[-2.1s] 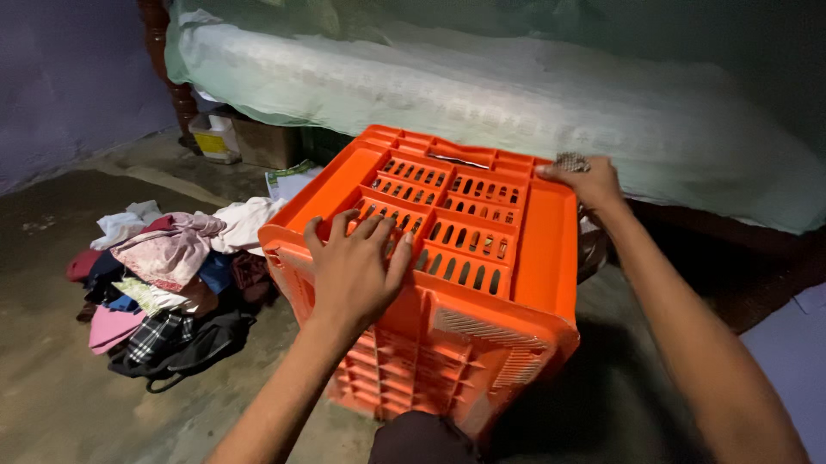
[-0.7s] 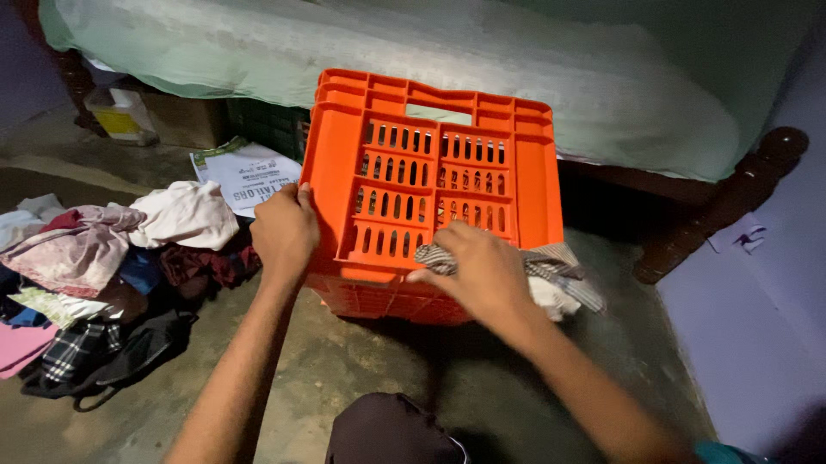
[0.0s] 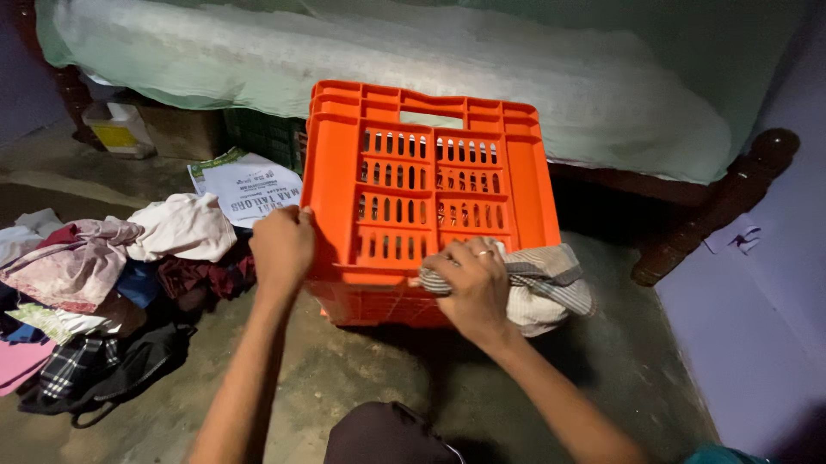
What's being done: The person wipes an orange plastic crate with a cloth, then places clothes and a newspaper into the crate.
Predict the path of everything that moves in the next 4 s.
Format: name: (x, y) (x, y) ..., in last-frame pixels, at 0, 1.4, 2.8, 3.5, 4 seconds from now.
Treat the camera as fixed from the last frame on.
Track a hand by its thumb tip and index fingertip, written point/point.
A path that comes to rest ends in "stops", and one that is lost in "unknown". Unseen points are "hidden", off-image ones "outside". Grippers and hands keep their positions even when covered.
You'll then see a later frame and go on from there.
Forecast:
orange plastic crate: (426, 206) (384, 217) (356, 275) stops
checkered wiping cloth: (532, 284) (470, 258) (328, 357) (332, 369) (335, 370)
left hand: (307, 210)/(302, 217) (391, 249)/(365, 224) (332, 340)/(323, 335) (331, 333)/(321, 335) (334, 330)/(325, 331)
right hand: (415, 280)/(430, 266) (452, 190)/(484, 150) (350, 377)/(340, 354) (343, 368)/(343, 358) (348, 367)/(341, 346)

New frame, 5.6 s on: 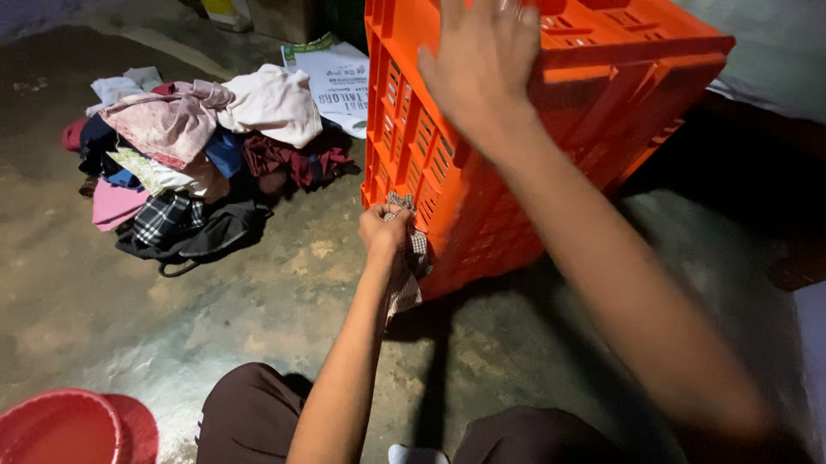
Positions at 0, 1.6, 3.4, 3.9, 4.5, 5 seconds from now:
orange plastic crate: (516, 135) (506, 141) (496, 152) (500, 143) (515, 116) (530, 114)
checkered wiping cloth: (405, 255) (387, 256) (389, 300) (387, 305) (440, 280) (518, 306)
left hand: (406, 214)/(400, 214) (393, 228)/(391, 218) (417, 294)/(419, 282) (425, 308)/(427, 304) (422, 227)/(428, 214) (508, 186)/(489, 162)
right hand: (429, 44)/outside (460, 82)/(466, 31) (450, 87)/(465, 72) (463, 80)/(461, 49) (445, 168)/(446, 155) (540, 254)/(563, 215)

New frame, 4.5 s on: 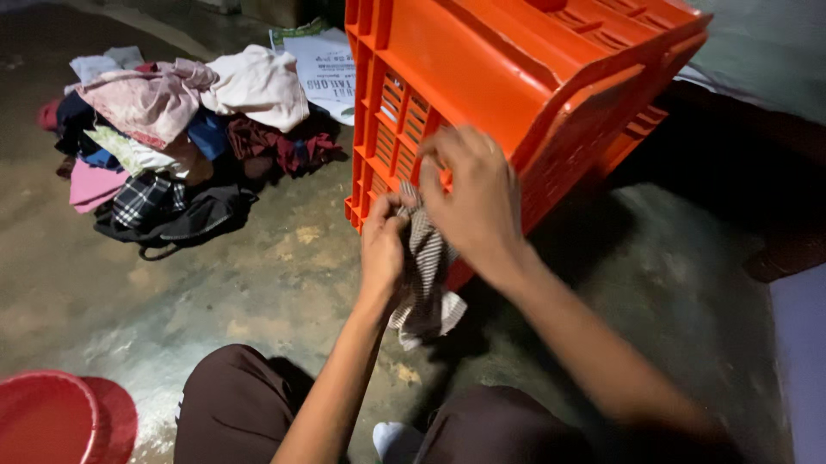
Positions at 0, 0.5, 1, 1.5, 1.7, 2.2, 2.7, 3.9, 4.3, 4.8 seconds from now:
orange plastic crate: (497, 110) (512, 108) (538, 92) (501, 88) (505, 84) (493, 74) (501, 57) (500, 75) (496, 70) (493, 67)
checkered wiping cloth: (423, 271) (496, 297) (604, 194) (472, 137) (410, 181) (414, 153) (471, 192) (507, 119) (494, 121) (521, 111)
left hand: (406, 217)/(412, 205) (489, 179)/(471, 155) (508, 100)/(542, 25) (349, 34)/outside (345, 34)/outside (340, 33)/outside (426, 95)/(400, 73) outside outside outside
right hand: (427, 160)/(429, 147) (519, 247)/(542, 209) (662, 125)/(688, 120) (486, 47)/outside (429, 108)/(423, 68) (435, 107)/(409, 52) (493, 144)/(505, 110) (509, 127)/(488, 68) (526, 90)/(512, 12) (520, 92)/(507, 21)

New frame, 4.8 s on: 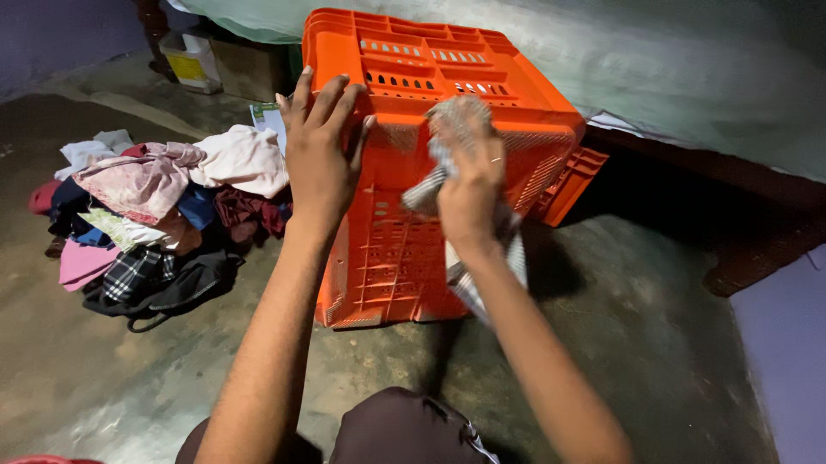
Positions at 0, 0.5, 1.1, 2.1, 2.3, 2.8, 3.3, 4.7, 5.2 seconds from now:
checkered wiping cloth: (458, 193) (443, 216) (373, 253) (438, 236) (425, 215) (423, 229) (451, 247) (460, 277) (473, 278)
left hand: (369, 119)/(356, 89) (367, 127)/(355, 88) (357, 133)/(355, 91) (348, 132)/(348, 87) stops
right hand: (457, 178)/(435, 131) (451, 190)/(431, 145) (393, 223)/(385, 184) (420, 197)/(441, 172) (409, 199)/(418, 172) (438, 200)/(433, 161) (458, 209)/(460, 190) (477, 253)/(467, 231) (491, 259)/(486, 230)

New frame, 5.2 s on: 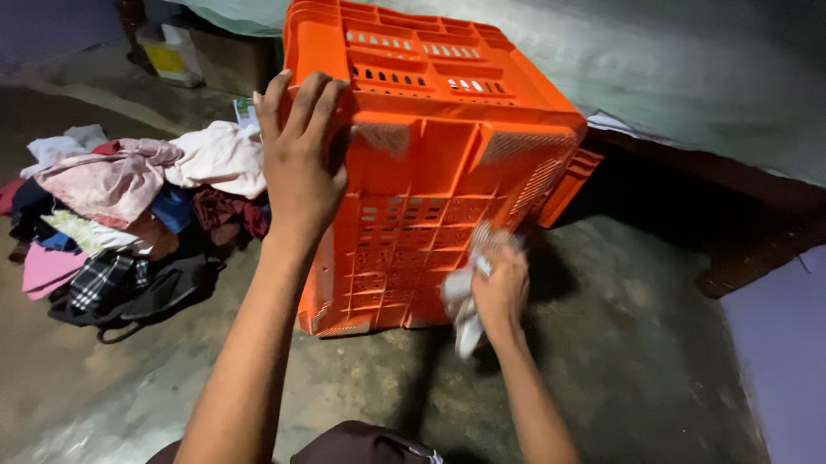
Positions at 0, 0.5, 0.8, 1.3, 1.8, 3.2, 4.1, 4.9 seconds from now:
checkered wiping cloth: (470, 284) (489, 248) (495, 284) (492, 279) (521, 307) (467, 280) (405, 308) (350, 336)
right hand: (488, 264)/(483, 234) (489, 246)/(495, 205) (522, 244)/(528, 201) (512, 252)/(505, 209) (515, 249)/(486, 221) (480, 261)/(484, 221) (428, 267)/(461, 238) (376, 298)/(380, 276)

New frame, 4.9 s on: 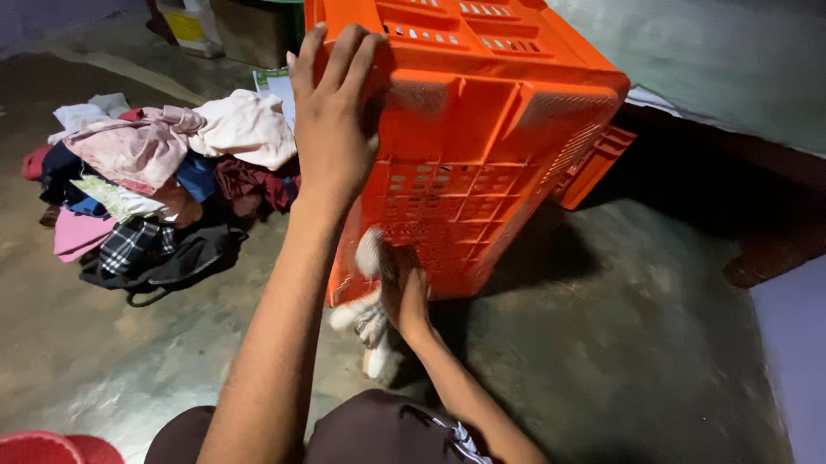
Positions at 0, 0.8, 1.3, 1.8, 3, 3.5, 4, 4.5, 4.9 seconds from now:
orange plastic crate: (454, 139) (457, 146) (458, 141) (464, 140) (455, 151) (462, 159) (456, 167) (453, 174) (449, 177)
checkered wiping cloth: (370, 307) (420, 283) (424, 255) (412, 256) (410, 304) (384, 268) (362, 264) (397, 258) (408, 285)
left hand: (371, 102)/(375, 35) (412, 254)/(409, 233) (376, 254)/(374, 242) (368, 256)/(367, 245) (391, 279)/(385, 257) (357, 273)/(351, 265) (339, 269)/(333, 265) (344, 275)/(344, 267) (349, 279)/(351, 272)
right hand: (397, 270)/(402, 248) (419, 248)/(436, 224) (431, 242)/(420, 215) (420, 244)/(403, 212) (413, 292)/(418, 272) (394, 285)/(389, 249) (372, 276)/(369, 244) (405, 272)/(397, 232) (425, 278)/(418, 243)

